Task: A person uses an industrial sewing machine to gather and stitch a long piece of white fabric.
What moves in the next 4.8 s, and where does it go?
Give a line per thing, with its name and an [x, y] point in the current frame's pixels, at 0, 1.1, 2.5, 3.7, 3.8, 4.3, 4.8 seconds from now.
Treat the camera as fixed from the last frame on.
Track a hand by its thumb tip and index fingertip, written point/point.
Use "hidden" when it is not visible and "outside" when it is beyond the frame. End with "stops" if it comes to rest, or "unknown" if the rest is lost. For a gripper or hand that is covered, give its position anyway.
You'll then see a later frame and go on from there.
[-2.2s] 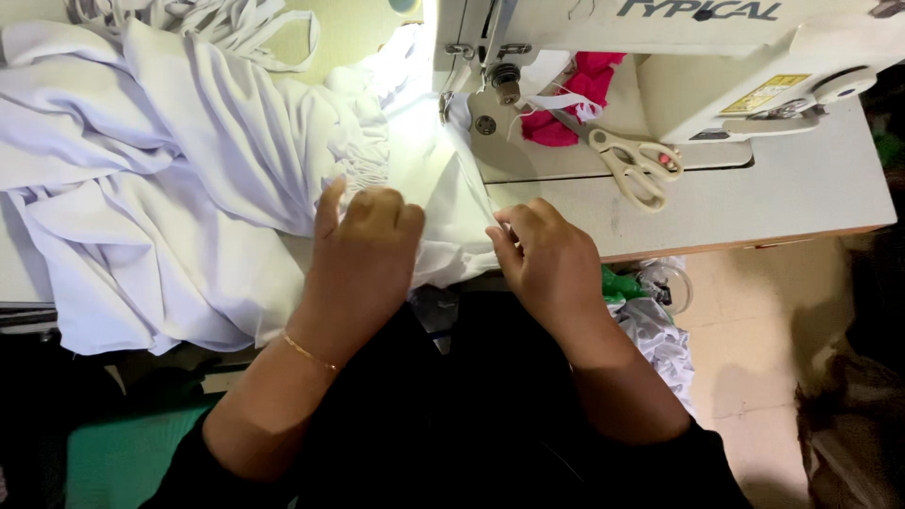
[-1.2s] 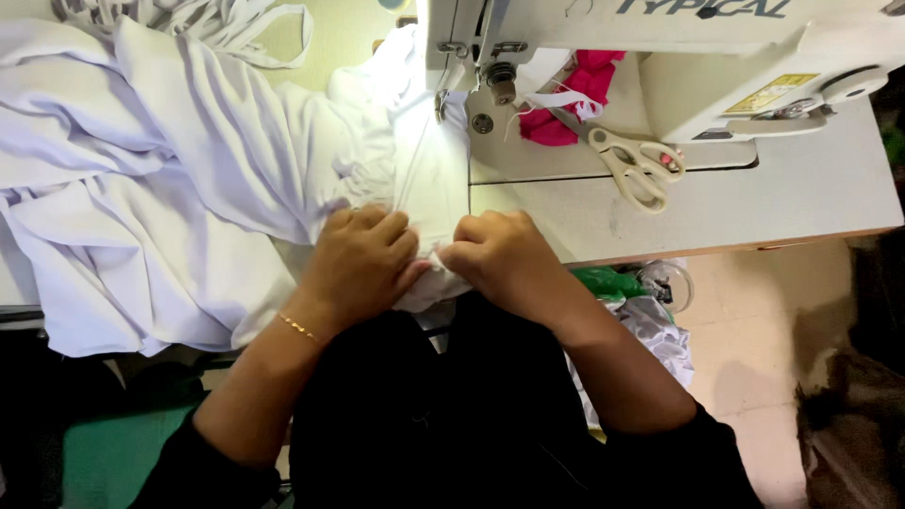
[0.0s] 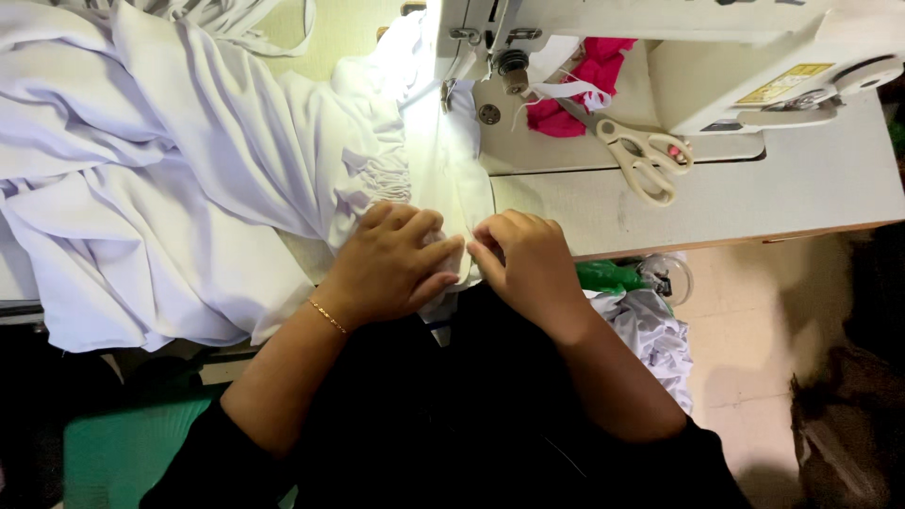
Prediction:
white gathered fabric garment: [247, 165] [248, 165] [247, 160] [239, 146] [239, 145] [237, 138] [231, 137]
left hand: [457, 277]/[453, 242] [458, 263]/[465, 221] [454, 256]/[465, 215] [444, 212]/[459, 168] [444, 202]/[458, 160] [441, 180]/[450, 143] [418, 177]/[411, 143]
right hand: [466, 247]/[480, 242] [479, 257]/[477, 254] [471, 268]/[461, 224] [459, 236]/[460, 192] [457, 227]/[459, 185] [454, 207]/[456, 165] [452, 184]/[457, 136]

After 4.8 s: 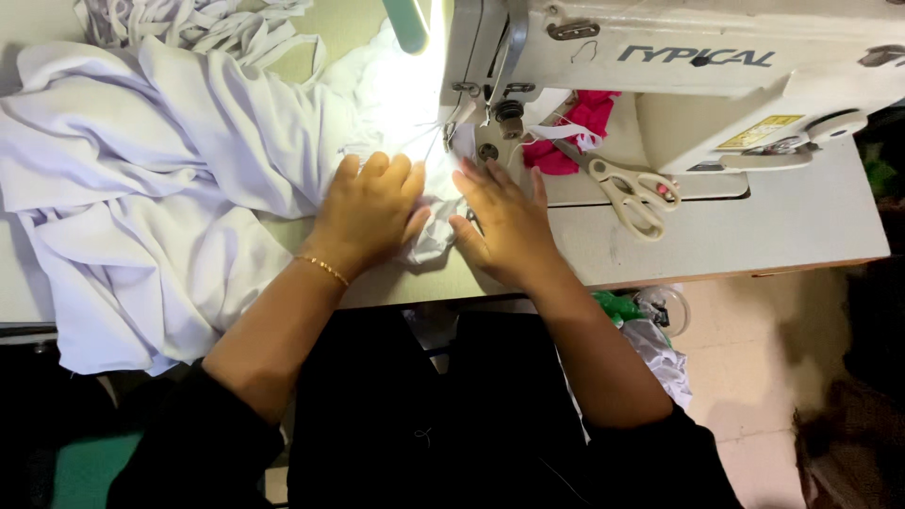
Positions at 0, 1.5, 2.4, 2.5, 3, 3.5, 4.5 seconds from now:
white gathered fabric garment: [247, 173] [233, 195] [256, 213] [256, 216] [258, 214] stops
left hand: [421, 211]/[416, 179] [359, 240]/[331, 229] [359, 326]/[350, 307] [412, 307]/[384, 279] [423, 285]/[421, 260] [447, 274]/[445, 272] [464, 283]/[470, 237]
right hand: [453, 219]/[458, 174] [448, 258]/[458, 249] [460, 377]/[485, 359] [457, 345]/[471, 321] [483, 276]/[491, 282] [502, 266]/[503, 260] [476, 293]/[481, 297]

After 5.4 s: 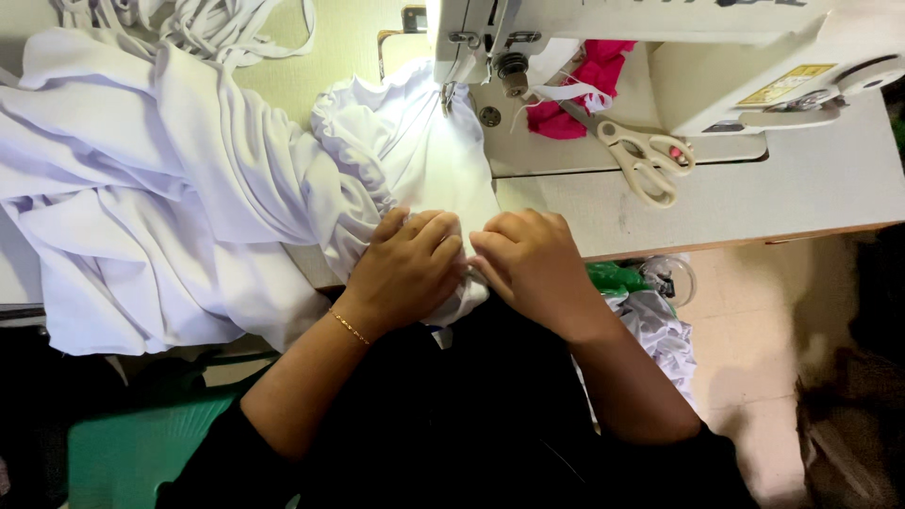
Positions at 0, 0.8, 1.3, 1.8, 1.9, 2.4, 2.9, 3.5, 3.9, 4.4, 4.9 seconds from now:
white gathered fabric garment: [252, 187] [249, 189] [254, 190] [254, 187] [253, 186] [256, 184] [248, 165] [243, 159] [242, 158] stops
left hand: [464, 261]/[459, 245] [463, 290]/[454, 272] [457, 266]/[481, 230] [433, 266]/[459, 218] [435, 268]/[465, 217] [438, 264]/[468, 219] [426, 215]/[462, 168] [424, 187]/[452, 142] [424, 78]/[411, 40] [390, 78]/[389, 80] [368, 105]/[397, 91]
right hand: [475, 256]/[477, 245] [480, 263]/[475, 259] [475, 250]/[474, 207] [470, 292]/[465, 251] [465, 300]/[464, 252] [457, 314]/[469, 252] [449, 267]/[463, 204] [449, 232]/[458, 179] stops

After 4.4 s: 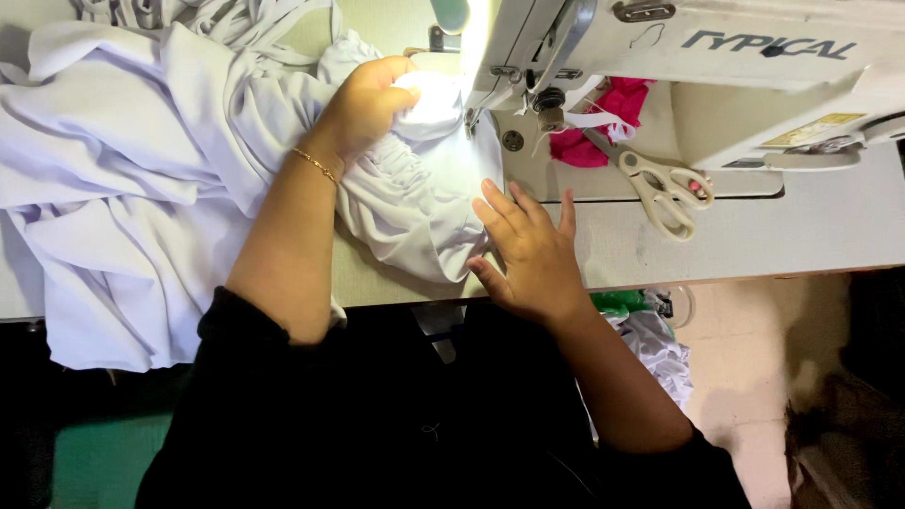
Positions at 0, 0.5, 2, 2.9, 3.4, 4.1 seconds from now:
white gathered fabric garment: [254, 170] [257, 169] [255, 187] [257, 229] [282, 287] [292, 306]
left hand: [412, 100]/[411, 102] [387, 126]/[418, 113] [384, 267]/[400, 236] [355, 366]/[349, 382] outside outside
right hand: [467, 261]/[476, 207] [466, 262]/[475, 206] [456, 271]/[451, 232] [510, 280]/[494, 287] [506, 313]/[473, 304] [467, 363]/[454, 358]

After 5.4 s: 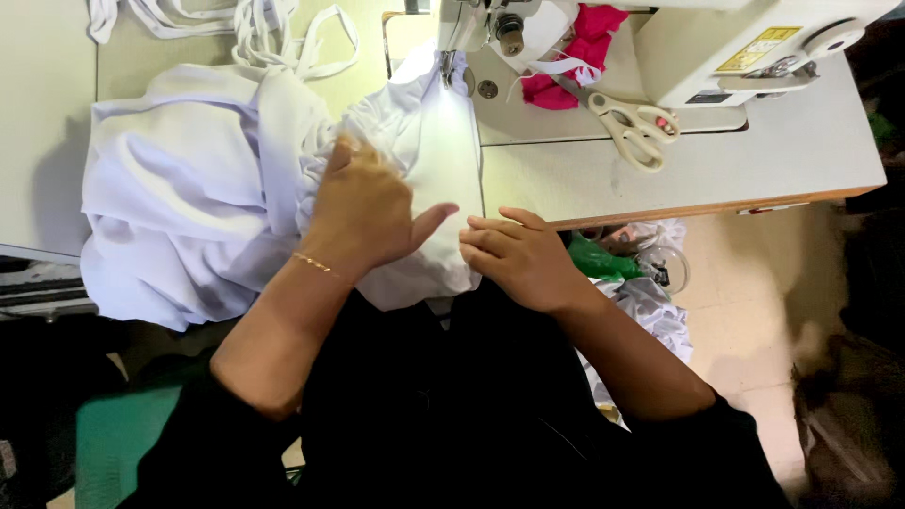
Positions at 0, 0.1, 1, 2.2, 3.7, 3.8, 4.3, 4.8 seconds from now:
white gathered fabric garment: [276, 191] [274, 190] [278, 177] [276, 175] [272, 150] [274, 150] [284, 168] [286, 192]
left hand: [446, 218]/[403, 193] [446, 196]/[433, 173] [437, 217]/[451, 188] [447, 205]/[466, 168] [430, 129]/[446, 101] [433, 123]/[437, 108] [434, 249]/[422, 252] [425, 347]/[413, 365]
right hand: [470, 261]/[466, 250] [464, 263]/[460, 248] [459, 261]/[450, 248] [476, 223]/[467, 221] [468, 153]/[461, 142] [469, 150]/[459, 134] [463, 214]/[455, 188] [473, 197]/[446, 193]

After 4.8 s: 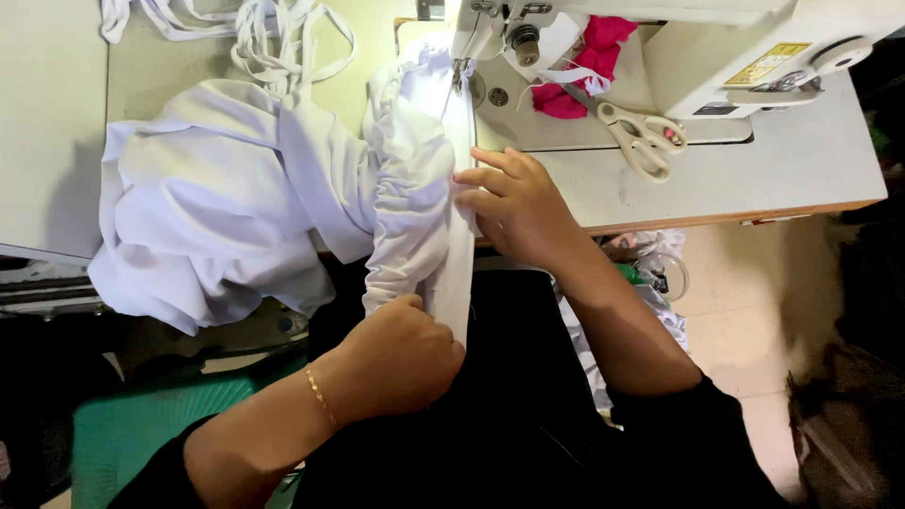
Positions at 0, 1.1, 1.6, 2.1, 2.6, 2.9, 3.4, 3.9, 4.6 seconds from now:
white gathered fabric garment: [300, 198] [309, 190] [310, 189] [308, 194] [300, 190] [293, 192] [289, 186] stops
left hand: [436, 355]/[424, 373] [460, 352]/[452, 353] [433, 313]/[443, 319] [461, 351]/[458, 363] [477, 242]/[470, 199] [442, 201]/[419, 185] [453, 219]/[459, 195] [451, 215]/[461, 181] [443, 233]/[461, 181]
right hand: [484, 205]/[459, 201] [474, 191]/[460, 186] [508, 160]/[482, 148] [504, 181]/[468, 178] [482, 257]/[478, 252] [477, 252]/[479, 245] [461, 251]/[462, 245] [488, 200]/[492, 172] [483, 182]/[476, 161]

